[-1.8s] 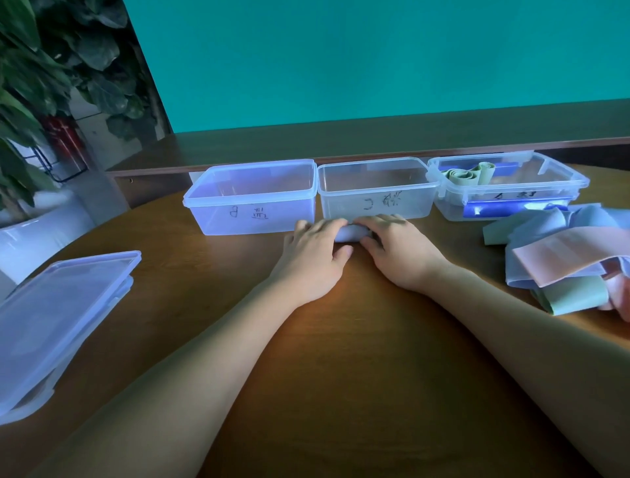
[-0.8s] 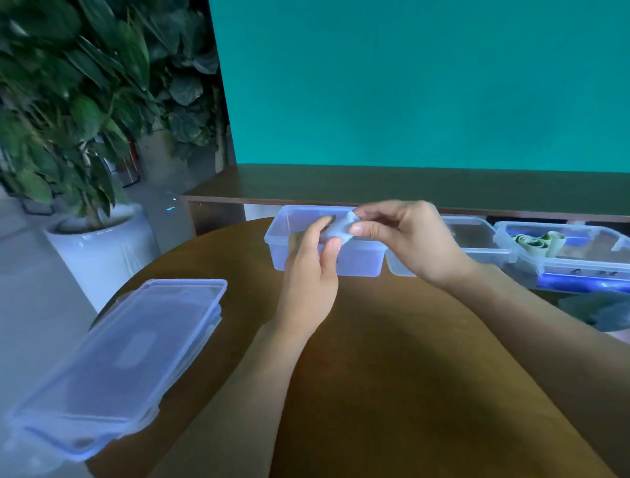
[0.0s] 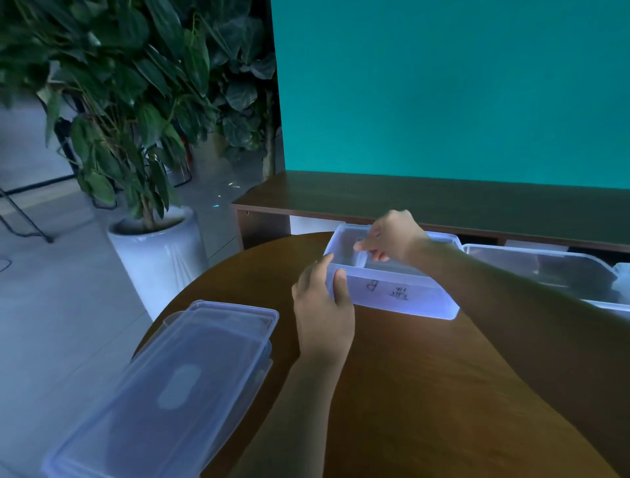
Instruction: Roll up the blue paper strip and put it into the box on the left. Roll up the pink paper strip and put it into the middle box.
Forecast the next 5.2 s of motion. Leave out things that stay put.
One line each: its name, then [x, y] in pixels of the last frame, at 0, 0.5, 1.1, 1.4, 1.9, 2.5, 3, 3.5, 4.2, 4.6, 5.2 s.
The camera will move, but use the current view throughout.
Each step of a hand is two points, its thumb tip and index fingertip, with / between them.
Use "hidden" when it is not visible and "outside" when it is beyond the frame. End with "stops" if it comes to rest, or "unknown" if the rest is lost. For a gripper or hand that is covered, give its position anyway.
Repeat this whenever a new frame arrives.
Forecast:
blue strip: [361, 256] [347, 254] [344, 251] [343, 253] [345, 250] stops
left hand: [337, 268]/[328, 253] [334, 268]/[327, 251] [342, 269]/[330, 249] [342, 269]/[331, 248] [346, 273]/[331, 248] [378, 284]/[363, 261] outside outside outside unknown
right hand: [356, 245]/[375, 254] [343, 242]/[358, 249] [351, 245]/[356, 245] [340, 240]/[358, 244] [357, 248]/[359, 247] [419, 261]/[422, 260] outside outside unknown

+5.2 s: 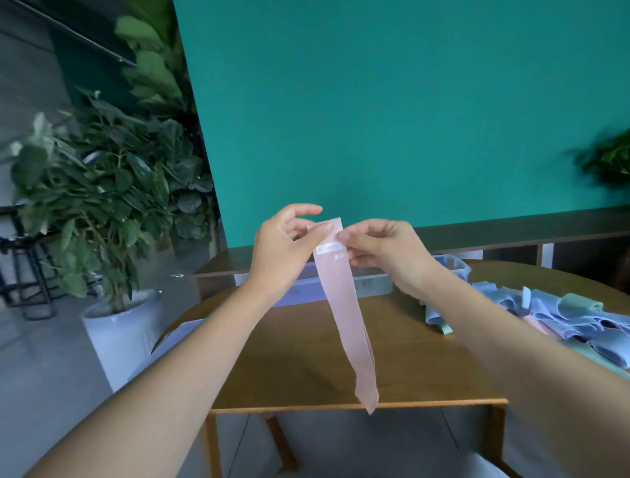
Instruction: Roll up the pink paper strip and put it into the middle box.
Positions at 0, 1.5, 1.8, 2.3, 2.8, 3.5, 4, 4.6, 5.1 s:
pink strip: [348, 310] [347, 348] stops
left hand: [328, 226]/[322, 212] [330, 299]/[331, 298] [328, 302]/[329, 297] [334, 339]/[335, 334] [353, 398]/[350, 387] [350, 382]/[345, 389] [350, 389]/[354, 388] [351, 381]/[347, 384] [349, 382]/[353, 383]
right hand: [343, 237]/[341, 240] [345, 304]/[346, 305] [346, 305]/[347, 307] [352, 342]/[351, 343] [364, 393]/[363, 385] [362, 388]/[369, 391] [365, 389]/[359, 389] [361, 386]/[366, 387] [361, 381]/[367, 378]

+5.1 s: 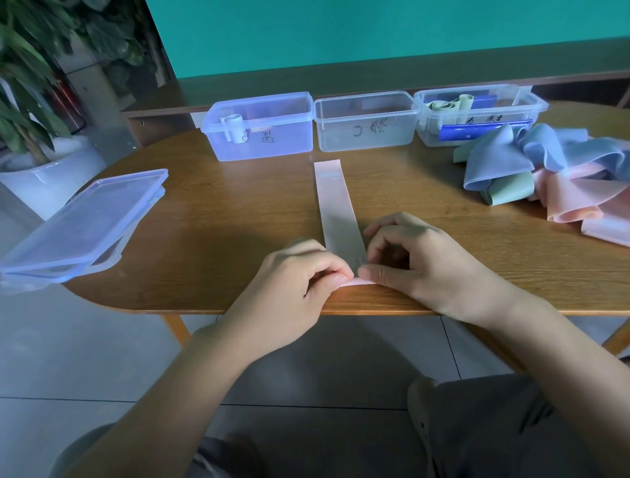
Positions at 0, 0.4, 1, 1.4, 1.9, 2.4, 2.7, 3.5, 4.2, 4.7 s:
pink strip: [339, 220] [338, 217] [338, 216] [336, 215] [337, 211] [337, 207] [335, 205] [334, 200] [334, 193] [333, 190]
left hand: [343, 276]/[348, 276] [344, 270]/[346, 272] [345, 271]/[345, 268] [343, 264]/[345, 263] [343, 261]/[344, 256] [339, 257]/[343, 252] [342, 255]/[342, 244] [341, 252]/[341, 235] [339, 239]/[340, 216] [335, 230]/[337, 210]
right hand: [362, 275]/[372, 271] [365, 283]/[363, 278] [367, 269]/[360, 269] [368, 268]/[357, 266] [366, 258]/[356, 254] [363, 260]/[349, 250] [364, 256]/[347, 245] [360, 251]/[345, 235] [354, 244]/[337, 222] [352, 235]/[333, 216]

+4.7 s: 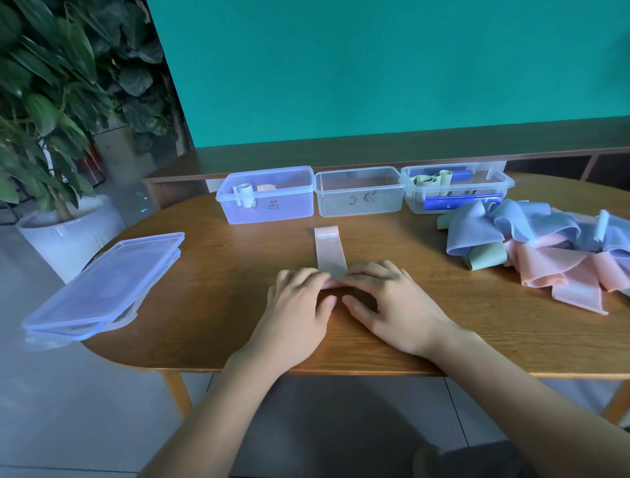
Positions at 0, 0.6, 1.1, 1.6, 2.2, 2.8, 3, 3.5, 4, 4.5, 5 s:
pink strip: [330, 257] [329, 254] [329, 251] [328, 247] [328, 244] [328, 239] [328, 237] [328, 234] [328, 229] [328, 224] [323, 221]
left hand: [332, 292]/[333, 274] [331, 282]/[332, 264] [329, 277]/[331, 259] [326, 269]/[329, 254] [325, 260]/[328, 244] [323, 254]/[330, 239] [324, 250]/[327, 232] [324, 243]/[329, 224] [324, 239]/[327, 222] [322, 228]/[334, 218] [325, 224]/[326, 215]
right hand: [347, 298]/[330, 280] [346, 293]/[331, 273] [345, 286]/[327, 266] [343, 278]/[326, 259] [342, 267]/[326, 252] [339, 257]/[324, 243] [341, 254]/[322, 242] [340, 246]/[321, 236] [339, 235]/[326, 227] [337, 233]/[326, 222] [333, 222]/[329, 218]

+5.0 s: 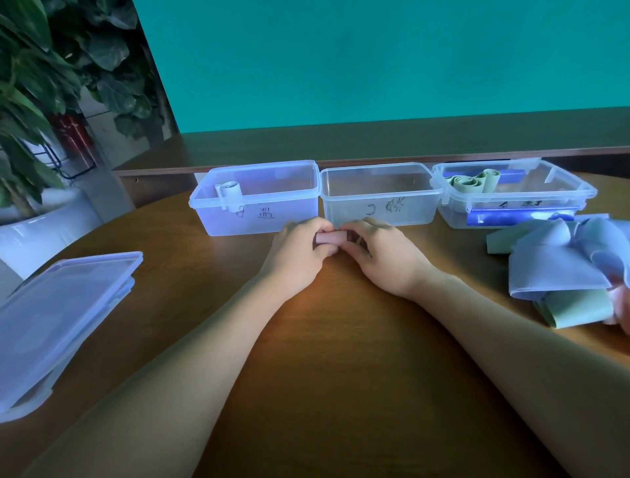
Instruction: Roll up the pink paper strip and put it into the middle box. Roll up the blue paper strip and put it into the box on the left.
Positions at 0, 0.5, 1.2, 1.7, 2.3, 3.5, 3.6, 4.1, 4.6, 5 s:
pink strip: [332, 238] [349, 224] [350, 171] [330, 187] stops
blue strip: [605, 246] [605, 246] [605, 246] [605, 246] [605, 246] [605, 246] [605, 246] [605, 246] [605, 246] [622, 250]
left hand: [334, 242]/[336, 229] [346, 224]/[344, 220] [333, 199]/[327, 188] [341, 200]/[335, 186] [345, 204]/[335, 186] [341, 203]/[331, 182] [339, 201]/[331, 182] [361, 216]/[347, 192] [540, 282]/[530, 257] [623, 269]/[612, 243]
right hand: [345, 241]/[339, 233] [357, 227]/[356, 214] [352, 166]/[359, 162] [331, 179]/[337, 182] [333, 189]/[339, 184] [341, 186]/[342, 183] [341, 183]/[342, 180] [390, 188]/[392, 179] outside outside

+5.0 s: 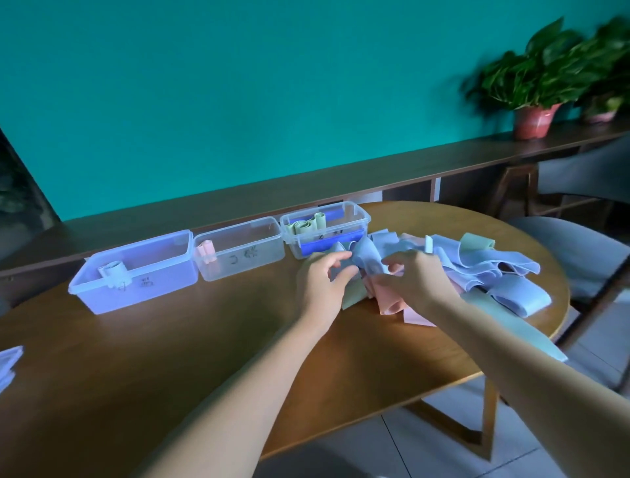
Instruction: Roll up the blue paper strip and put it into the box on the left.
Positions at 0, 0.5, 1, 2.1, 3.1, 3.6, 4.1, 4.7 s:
blue strip: [379, 252] [380, 253] [369, 221] [168, 434] [212, 384] [214, 368] [184, 377] [169, 379]
left hand: [356, 266]/[351, 252] [366, 240]/[366, 233] [339, 142]/[342, 147] [126, 333]/[134, 336] [178, 293]/[180, 294] [174, 298]/[171, 292] [164, 394]/[167, 371] [176, 446]/[178, 443]
right hand: [374, 272]/[381, 263] [375, 235]/[373, 238] [356, 137]/[358, 133] [164, 330]/[166, 327] [199, 294]/[203, 290] [206, 298]/[210, 292] [204, 390]/[200, 379] [199, 441]/[208, 435]

